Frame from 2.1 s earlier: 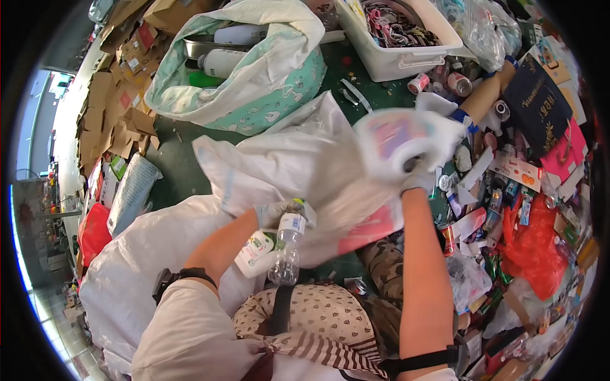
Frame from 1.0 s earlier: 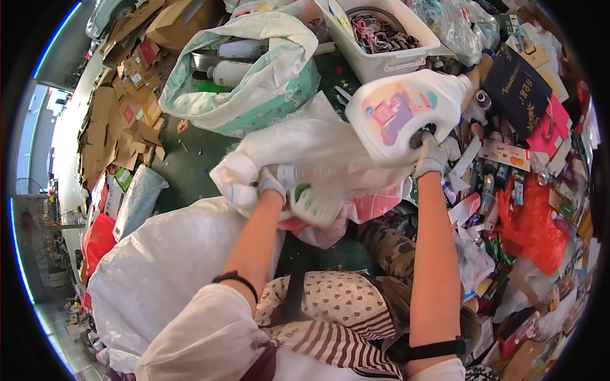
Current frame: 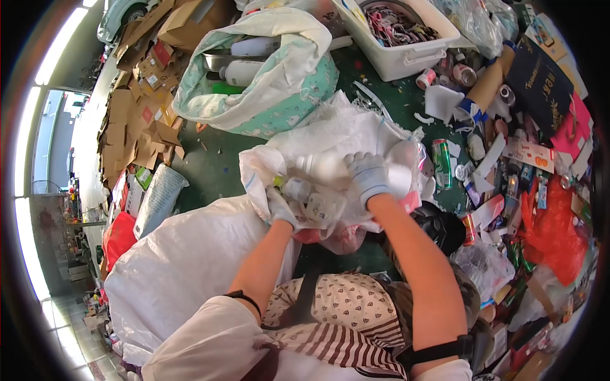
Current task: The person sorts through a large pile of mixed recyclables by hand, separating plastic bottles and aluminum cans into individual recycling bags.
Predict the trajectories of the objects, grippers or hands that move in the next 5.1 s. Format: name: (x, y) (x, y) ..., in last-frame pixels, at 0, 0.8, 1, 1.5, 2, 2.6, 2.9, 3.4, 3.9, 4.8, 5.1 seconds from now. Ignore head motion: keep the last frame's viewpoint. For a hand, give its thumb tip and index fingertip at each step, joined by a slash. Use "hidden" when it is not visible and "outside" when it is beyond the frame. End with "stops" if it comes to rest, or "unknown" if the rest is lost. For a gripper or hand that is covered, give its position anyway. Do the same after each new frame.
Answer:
white woven sack with pink print: (329, 167) (332, 178) (332, 180) (324, 193) (310, 185) (297, 183) (335, 245) (334, 251) (345, 233) (326, 167) (302, 166)
white detergent jug: (362, 173) (350, 184) (350, 191) (350, 191) (329, 155) hidden hidden hidden hidden hidden hidden
pair of small plastic bottles: (310, 198) (326, 246) (326, 246) (326, 246) hidden hidden hidden hidden hidden hidden hidden
left hand: (272, 186)/(280, 184) (348, 290)/(355, 287) (335, 222)/(341, 203) (268, 142)/(270, 138) (210, 116)/(216, 110) (99, 75)/(131, 57) (170, 179)/(225, 163) (345, 243)/(357, 184) (303, 151)/(316, 119) (101, 14)/outside (176, 58)/(145, 30)
right hand: (355, 174)/(353, 163) (336, 212)/(331, 201) (337, 234)/(332, 222) (379, 233)/(379, 221) (434, 219)/(439, 223) (563, 212)/(573, 203) (355, 198)/(377, 136) (402, 225)/(391, 198) (356, 213)/(361, 200) (446, 249)/(483, 218) (409, 153)/(407, 133)

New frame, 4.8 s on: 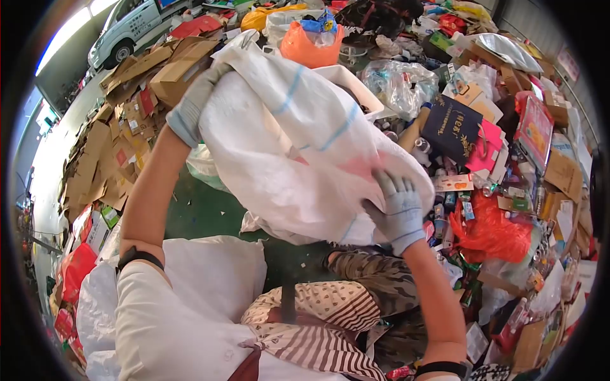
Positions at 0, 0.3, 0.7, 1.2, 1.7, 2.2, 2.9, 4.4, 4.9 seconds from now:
white woven sack with pink print: (310, 152) (287, 177) (338, 192) (337, 157) (309, 165) (309, 186) (335, 213) (303, 205) (414, 207)
crumpled clear plastic bag: (434, 274) (434, 274) (434, 274) (434, 274) (434, 274) (434, 274) (434, 274) (434, 274) (408, 277)
left hand: (235, 65)/(253, 68) (244, 106)/(223, 82) (349, 263)/(369, 229) (237, 100)/(249, 94) (225, 134)/(221, 123) (267, 164)/(268, 143) (317, 174)/(329, 174) (280, 126)/(281, 130) (396, 213)/(399, 206)
right hand: (368, 204)/(380, 181) (341, 175)/(340, 166) (415, 115)/(402, 110) (467, 123)/(452, 119) (409, 158)/(396, 156) (358, 183)/(385, 146) (353, 164)/(369, 144) (432, 223)/(438, 216) (412, 281)/(420, 279)

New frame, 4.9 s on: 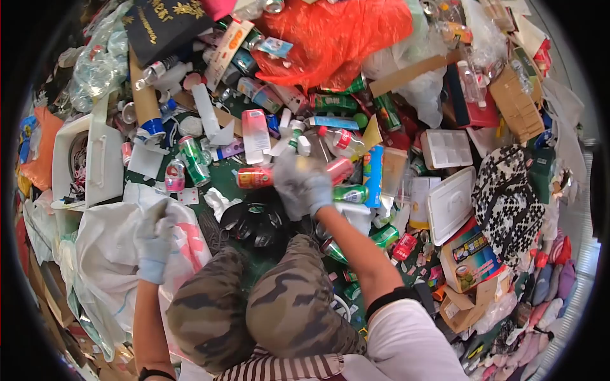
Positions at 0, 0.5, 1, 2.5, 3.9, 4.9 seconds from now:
white woven sack with pink print: (133, 257) (142, 245) stops
crumpled clear plastic bag: (297, 181) (404, 273) hidden hidden hidden hidden
black plastic mask: (255, 224) (256, 219) (214, 136) (207, 173) stops
Coca-Cola bottle with red cap: (341, 141) (341, 141) (338, 141) (171, 210) hidden hidden
white printed plastic container: hidden (345, 209) (345, 209) (196, 190) hidden hidden
blue chip canister: (373, 176) (373, 176) (373, 176) (373, 176) (319, 155) (333, 148)
flat blue cartoon carton: (334, 123) (334, 123) (334, 123) (334, 123) (269, 155) (265, 151)
left hand: (168, 220)/(164, 204) (250, 255)/(272, 246) (242, 176)/(243, 157) (138, 207)/(165, 177) (273, 183)/(271, 167) (264, 174)/(265, 170)
right hand: (300, 192)/(308, 177) (420, 280)/(422, 278) (349, 152)/(355, 128) (196, 225)/(199, 174) (335, 174)/(347, 153) (382, 109)/(395, 99)

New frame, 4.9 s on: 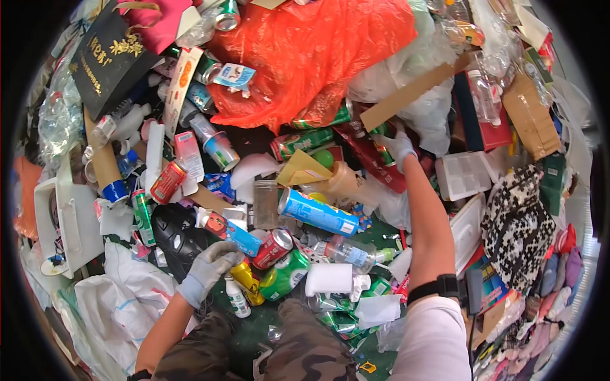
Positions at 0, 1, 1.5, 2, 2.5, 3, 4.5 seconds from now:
black plastic mask: (181, 236) (181, 236) (181, 236) (181, 236) (187, 229) (284, 167) (284, 167)
flat blue cartoon carton: (229, 231) (205, 239) (155, 285) (184, 294) (209, 263) (209, 263) hidden
red cola can: (273, 249) (273, 249) (273, 249) (273, 249) (273, 249) (261, 313) (257, 250)
yellow and black can: (247, 281) (247, 281) (247, 281) (247, 281) (247, 281) (236, 297) hidden
green and yellow soda can: (285, 274) (285, 274) (285, 274) (285, 274) (269, 290) (312, 274) (312, 274)
green beer can: (143, 217) (143, 217) (143, 217) (143, 217) (143, 217) (149, 209) (221, 235)
dented green beer can: (302, 143) (255, 181) (249, 216) (249, 216) (249, 216) (249, 216) hidden
dented green beer can: (383, 145) (281, 175) (222, 231) (222, 231) (222, 231) (222, 231) hidden
small clear water bottle: hidden hidden (319, 190) (90, 326) (122, 332) (122, 332) hidden
left hand: (232, 258)/(235, 248) (218, 245)/(224, 240) (221, 283)/(207, 238) (107, 337)/(89, 334) (155, 267)/(135, 249) (165, 233)/(138, 219) (100, 313)/(80, 301)
right hand: (377, 141)/(392, 125) (276, 148)/(285, 122) (287, 214)/(307, 177) (222, 319)/(198, 311) (246, 284)/(238, 278) (256, 313)/(246, 309) (278, 217)/(273, 185)

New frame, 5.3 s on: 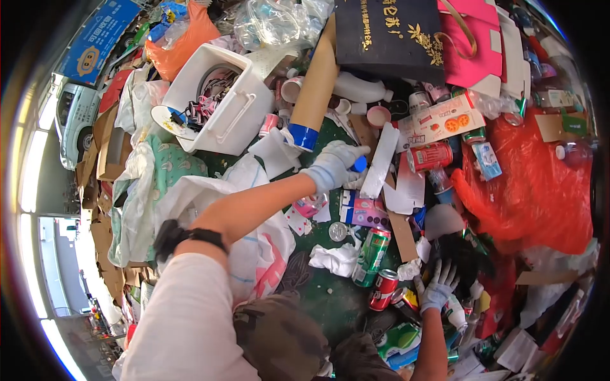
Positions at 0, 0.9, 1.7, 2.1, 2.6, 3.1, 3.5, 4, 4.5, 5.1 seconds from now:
clear bottle with blue cap: (356, 164) (208, 224) stops
cardboard tube with blue ends: (316, 86) (324, 75) (331, 92) stops
white and pink bottle with red cap: (293, 90) (293, 90) (289, 127) (192, 245) (200, 246) (207, 248) (213, 249) stops
clear bottle with red label: (275, 92) (275, 92) (275, 92) (275, 92) (275, 92) (287, 103) (192, 238) hidden hidden hidden
large clear bag of bottles and cans: (281, 21) (281, 21) (281, 21) (281, 21) (281, 21) (281, 21) (281, 21) (281, 21) (277, 1) outside
left hand: (354, 172)/(364, 150) (335, 136)/(315, 118) (283, 147)/(284, 122) (180, 249)/(184, 232) (288, 122)/(287, 114) (294, 129)/(297, 126) (193, 262)/(194, 257) (246, 127)/(237, 84) (303, 25)/(307, 9) outside
right hand: (419, 279)/(441, 260) (418, 279)/(442, 260) (418, 278)/(441, 259) (420, 277)/(443, 258) (418, 278)/(442, 259) (418, 279)/(441, 259) (416, 289)/(442, 263) (407, 328)/(422, 317) (401, 325)/(414, 317) (398, 353)/(410, 346)

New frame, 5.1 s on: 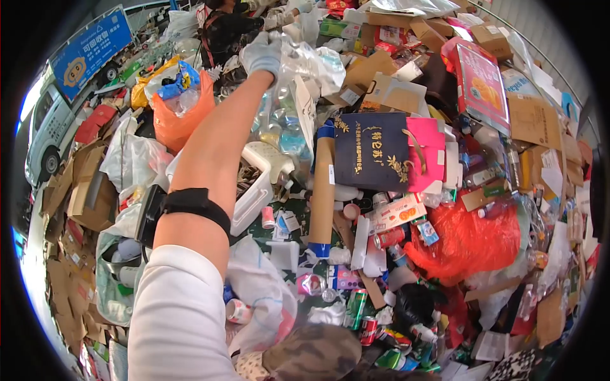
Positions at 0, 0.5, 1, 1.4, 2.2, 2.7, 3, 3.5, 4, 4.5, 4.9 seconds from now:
large clear bag of bottles and cans: (295, 100) (353, 248) (365, 293) (362, 303) (356, 289) (303, 295) (299, 270) (330, 271) (317, 223) (387, 367) (387, 367)
left hand: (278, 37)/(270, 40) (301, 286)/(284, 276) (315, 376)/(303, 376) (308, 374)/(299, 369) (278, 362)/(273, 359) (206, 379)/(202, 380) (218, 375)/(208, 365) (259, 295)/(265, 282) (218, 261)/(213, 242) outside outside
right hand: (396, 363)/(402, 357) outside/(473, 377) unknown

